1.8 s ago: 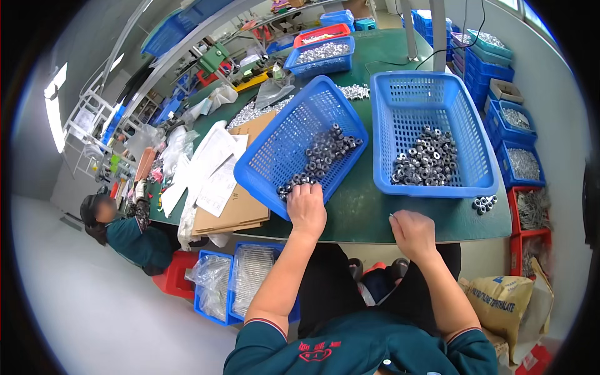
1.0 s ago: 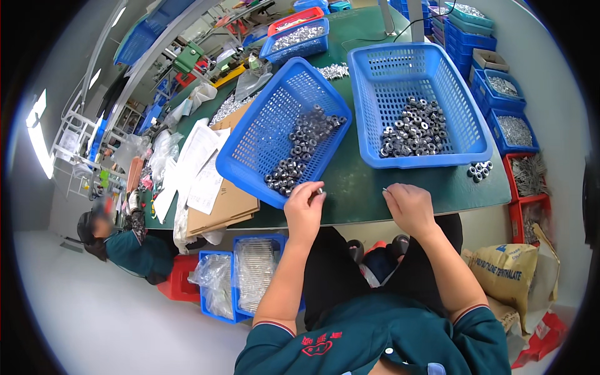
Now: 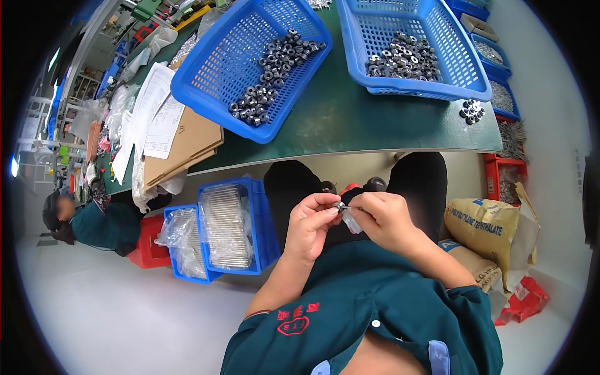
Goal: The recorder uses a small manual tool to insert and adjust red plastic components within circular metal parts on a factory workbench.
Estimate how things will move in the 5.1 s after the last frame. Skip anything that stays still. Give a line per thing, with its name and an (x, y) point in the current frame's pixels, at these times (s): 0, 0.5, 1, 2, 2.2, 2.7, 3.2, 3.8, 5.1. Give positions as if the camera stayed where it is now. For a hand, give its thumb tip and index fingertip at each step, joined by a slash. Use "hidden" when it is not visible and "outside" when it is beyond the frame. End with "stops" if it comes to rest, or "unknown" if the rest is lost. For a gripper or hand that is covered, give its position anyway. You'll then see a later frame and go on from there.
small thin metal hand tool: (349, 207) (348, 214) (352, 216) (352, 216) (359, 198) (407, 120) (397, 159) (398, 153) (332, 157)
round metal collar: (339, 206) (341, 211) (339, 213) (345, 210) (352, 190) (403, 64) hidden hidden hidden
left hand: (332, 209)/(334, 198) (338, 216)/(339, 203) (329, 215)/(331, 207) (338, 214)/(336, 203) (347, 193)/(345, 182) (398, 66)/(400, 60) (401, 60)/(407, 58) (286, 95)/(280, 94) (318, 164)/(314, 147)
right hand: (353, 210)/(360, 207) (351, 215)/(354, 220) (350, 217)/(353, 217) (353, 215)/(353, 225) (359, 202)/(367, 205) (407, 125)/(413, 124) (397, 163)/(400, 162) (399, 156)/(400, 159) (337, 159)/(338, 155)

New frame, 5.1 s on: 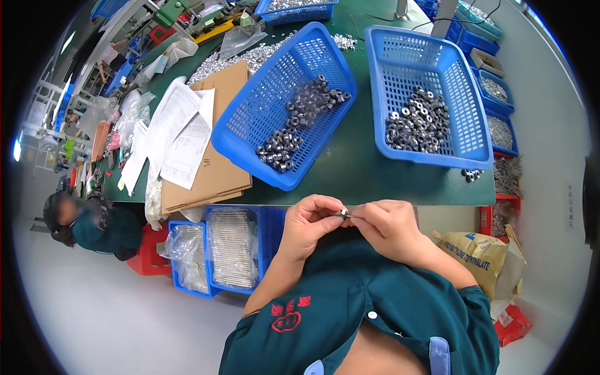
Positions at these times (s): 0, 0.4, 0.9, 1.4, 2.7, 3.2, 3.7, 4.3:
small thin metal hand tool: (354, 217) (350, 228) (359, 223) (395, 190) (397, 187) (394, 189) (359, 202) (360, 195)
round metal collar: (344, 213) (344, 222) (352, 225) hidden hidden hidden hidden hidden
round metal collar: hidden hidden hidden hidden (304, 145) (329, 161) (349, 200) (339, 187)
left hand: (340, 219)/(339, 205) (341, 229)/(337, 209) (347, 227)/(354, 203) (393, 140)/(401, 132) (306, 152)/(300, 143) (326, 169)/(323, 152) (343, 202)/(343, 191) (334, 190)/(338, 177)
right hand: (358, 218)/(359, 215) (356, 230)/(357, 236) (368, 231)/(368, 227) (396, 193)/(399, 190) (399, 189)/(402, 187) (396, 192)/(398, 190) (361, 204)/(364, 202) (358, 197)/(361, 202)

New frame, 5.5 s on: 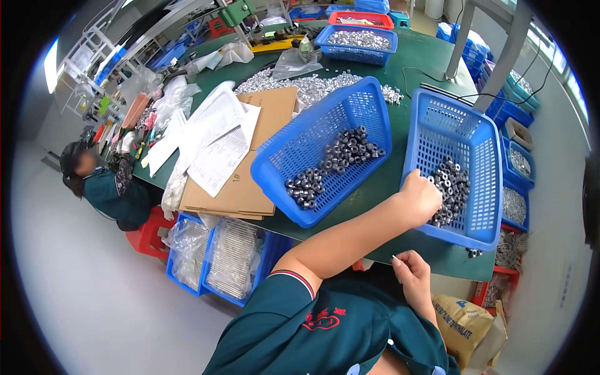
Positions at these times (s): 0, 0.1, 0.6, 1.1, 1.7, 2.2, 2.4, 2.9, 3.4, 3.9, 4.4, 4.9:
small thin metal hand tool: (395, 258) (394, 258) (381, 259) (383, 261) (381, 261) (384, 253) (381, 246) (372, 254) (369, 252) (377, 251) (393, 269) (404, 258)
round metal collar: hidden hidden hidden hidden (341, 178) (357, 213) (359, 233) (361, 250) (364, 247) (367, 246) hidden hidden
left hand: (421, 207)/(419, 210) (417, 206)/(417, 208) (321, 202)/(319, 189) (328, 188)/(330, 178) (342, 182)/(342, 174) (355, 217)/(358, 206) (352, 238)/(359, 225) (357, 251)/(366, 243) (358, 248)/(366, 234) (362, 249)/(380, 226) (381, 256)/(413, 238) (424, 203)/(423, 203)
right hand: (393, 261)/(392, 265) (393, 260)/(392, 264) (381, 261)/(381, 263) (382, 262)/(380, 264) (379, 262)/(378, 263) (382, 255)/(381, 253) (378, 249)/(382, 245) (373, 256)/(377, 254) (372, 255)/(372, 260) (374, 252)/(377, 253) (405, 273)/(404, 268) (406, 261)/(409, 259)

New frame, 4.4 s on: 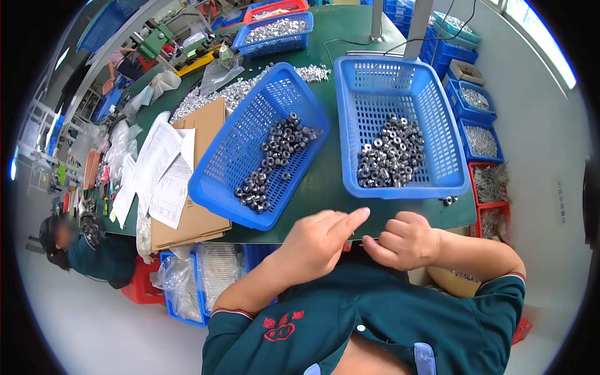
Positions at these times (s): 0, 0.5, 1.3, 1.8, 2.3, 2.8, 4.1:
small thin metal hand tool: (362, 244) (375, 228) (373, 222) (358, 229) (333, 238) (338, 231) (359, 231)
round metal collar: hidden hidden (289, 183) (309, 213) (324, 237) (323, 231) hidden
left hand: (344, 235)/(367, 208) (377, 168)/(377, 168) (296, 190)/(289, 178) (306, 219)/(307, 208) (324, 242)/(324, 231) (319, 234)/(323, 225) (349, 151)/(354, 144)
right hand: (376, 244)/(372, 240) (379, 230)/(381, 228) (377, 224)/(379, 223) (360, 232)/(362, 228) (339, 239)/(342, 238) (339, 234)/(340, 240) (363, 234)/(365, 231)

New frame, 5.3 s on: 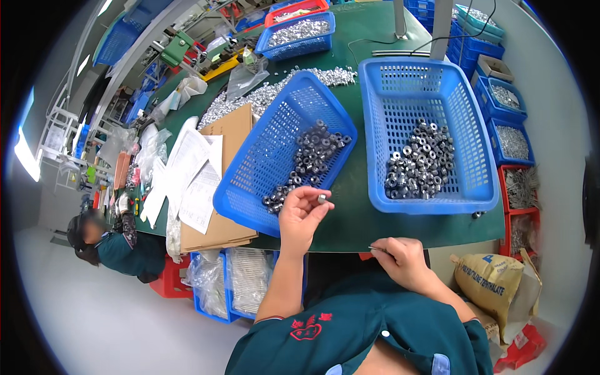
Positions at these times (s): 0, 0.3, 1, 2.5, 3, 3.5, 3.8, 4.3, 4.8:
small thin metal hand tool: (374, 247) (368, 248) (363, 253) (410, 244) (393, 245) (391, 250) (377, 247) (360, 263) (358, 262)
round metal collar: (322, 199) (341, 235) (354, 251) hidden hidden hidden hidden hidden hidden
round metal collar: hidden hidden hidden hidden hidden (318, 178) (344, 235) (354, 265) (344, 261)
left hand: (324, 205)/(319, 192) (344, 242)/(343, 228) (352, 255)/(353, 248) (410, 175)/(410, 176) (320, 184)/(320, 175) (322, 182)/(315, 175) (348, 246)/(341, 230) (354, 272)/(354, 258) (345, 273)/(343, 255)
right hand: (376, 251)/(379, 248) (365, 252)/(368, 246) (363, 253)/(367, 252) (411, 248)/(410, 250) (395, 248)/(395, 247) (389, 253)/(389, 253) (374, 251)/(377, 248) (367, 263)/(367, 260) (361, 265)/(363, 260)

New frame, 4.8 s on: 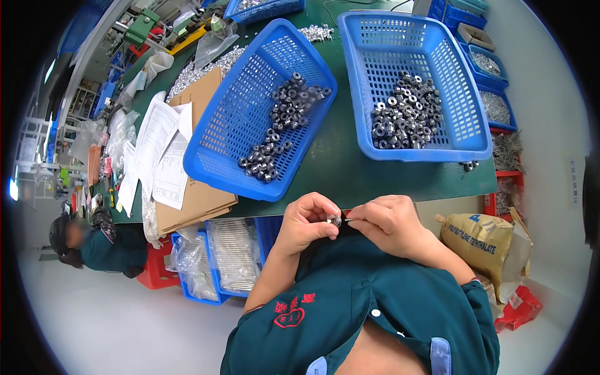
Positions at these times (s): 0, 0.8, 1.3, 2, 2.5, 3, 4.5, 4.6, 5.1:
small thin metal hand tool: (352, 220) (386, 185) (392, 199) (383, 208) (367, 205) (358, 210) (373, 198) (374, 200) (367, 202)
round metal collar: (335, 221) (378, 152) hidden hidden hidden hidden hidden hidden hidden
round metal collar: hidden hidden hidden (300, 142) (345, 198) (348, 208) (352, 192) (355, 195) (362, 202)
left hand: (338, 234)/(333, 214) (382, 160)/(374, 145) (384, 113)/(383, 109) (301, 149)/(299, 138) (340, 202)/(340, 189) (343, 209)/(345, 200) (350, 198)/(345, 172) (354, 201)/(346, 172) (355, 203)/(371, 178)
right hand: (355, 223)/(357, 217) (386, 190)/(384, 195) (393, 204)/(392, 206) (381, 210)/(380, 210) (362, 210)/(365, 206) (359, 213)/(364, 212) (372, 201)/(380, 201) (372, 203)/(380, 203) (377, 207)/(381, 208)

